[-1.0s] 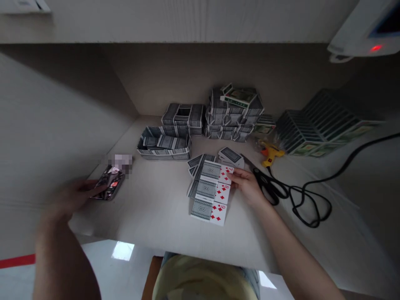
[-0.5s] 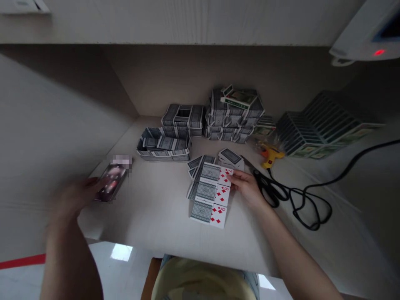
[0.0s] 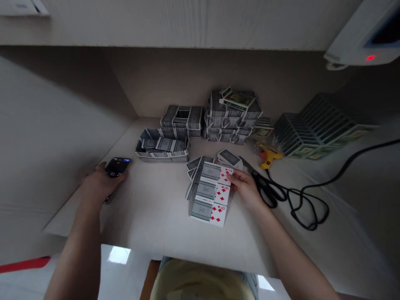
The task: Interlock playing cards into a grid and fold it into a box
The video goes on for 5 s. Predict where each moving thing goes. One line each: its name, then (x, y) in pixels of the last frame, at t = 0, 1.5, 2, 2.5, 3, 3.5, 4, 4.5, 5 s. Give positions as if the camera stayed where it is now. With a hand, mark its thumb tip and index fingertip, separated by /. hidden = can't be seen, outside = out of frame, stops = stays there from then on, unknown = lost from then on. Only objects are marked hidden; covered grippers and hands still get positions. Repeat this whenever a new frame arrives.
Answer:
card panel with red diamonds: (212, 194) (218, 186) (215, 192) (217, 180) (218, 183) (219, 181) (217, 181) (217, 181) (223, 177)
left hand: (129, 172)/(107, 165) (217, 183)/(216, 179) (212, 185)/(215, 178) (206, 172)/(204, 167) (209, 175)/(203, 170) (190, 172)/(184, 162) (162, 180)/(149, 184) (166, 173)/(161, 175) (214, 171)/(206, 161)

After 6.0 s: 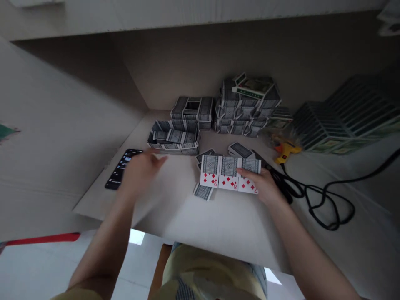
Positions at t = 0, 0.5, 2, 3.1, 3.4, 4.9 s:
left hand: (168, 159)/(159, 153) (136, 169)/(117, 159) unknown

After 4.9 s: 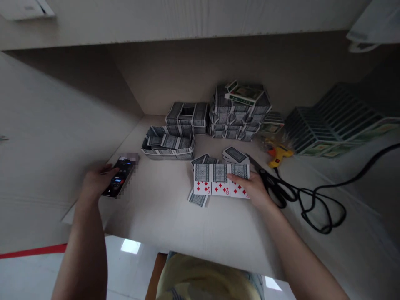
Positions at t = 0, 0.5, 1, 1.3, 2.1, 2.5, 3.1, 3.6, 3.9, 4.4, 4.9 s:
card panel with red diamonds: (221, 180) (222, 180) (209, 167) (196, 156) (195, 158) (194, 155) (201, 168) (199, 165) stops
strip of gray-backed cards: (199, 197) (199, 197) (199, 197) (203, 183) (211, 190) (226, 192) (230, 179) (238, 181) (250, 149) (231, 166) (223, 170)
left hand: (119, 170)/(114, 168) (184, 157)/(185, 156) (204, 163)/(201, 161) (189, 153)/(184, 147) (190, 156)/(184, 151) (188, 153)/(184, 147) (196, 164)/(191, 154) (194, 161)/(190, 151) (193, 160)/(189, 150) (190, 158)/(185, 150) (191, 157)/(184, 145)
right hand: (230, 176)/(229, 171) (232, 176)/(230, 170) (245, 164)/(238, 170) (210, 193)/(210, 181) (202, 198)/(215, 168) (220, 185)/(224, 177) (232, 170)/(231, 165) (236, 169)/(236, 163) (242, 171)/(239, 168) (232, 170)/(235, 181) (226, 174)/(229, 186)

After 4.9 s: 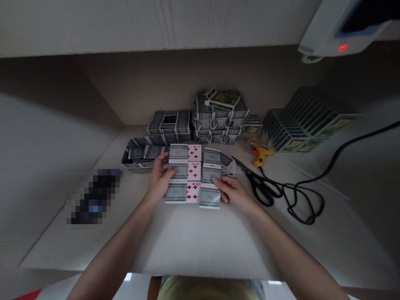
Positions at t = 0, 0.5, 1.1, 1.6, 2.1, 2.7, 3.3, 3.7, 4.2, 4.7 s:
card panel with red diamonds: (184, 172) (192, 181) (198, 185) stops
strip of gray-backed cards: (211, 177) (216, 186) (225, 187) stops
left hand: (177, 167)/(169, 154) (191, 173)/(181, 155) (194, 175)/(187, 160) (196, 177)/(188, 162) stops
right hand: (214, 180)/(218, 192) (217, 178)/(216, 175) (226, 169)/(224, 171) (228, 169)/(226, 170) (228, 169)/(226, 170) (227, 170)/(226, 170) stops

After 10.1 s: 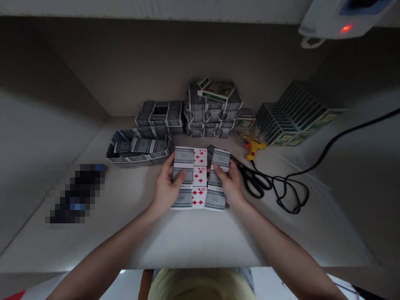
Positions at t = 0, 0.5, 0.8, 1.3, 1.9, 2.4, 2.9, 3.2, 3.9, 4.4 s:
right hand: (217, 165)/(221, 160) (217, 166)/(222, 160) (217, 166)/(223, 160) (216, 166)/(222, 160) (215, 166)/(220, 161) (219, 164)/(227, 152) unknown

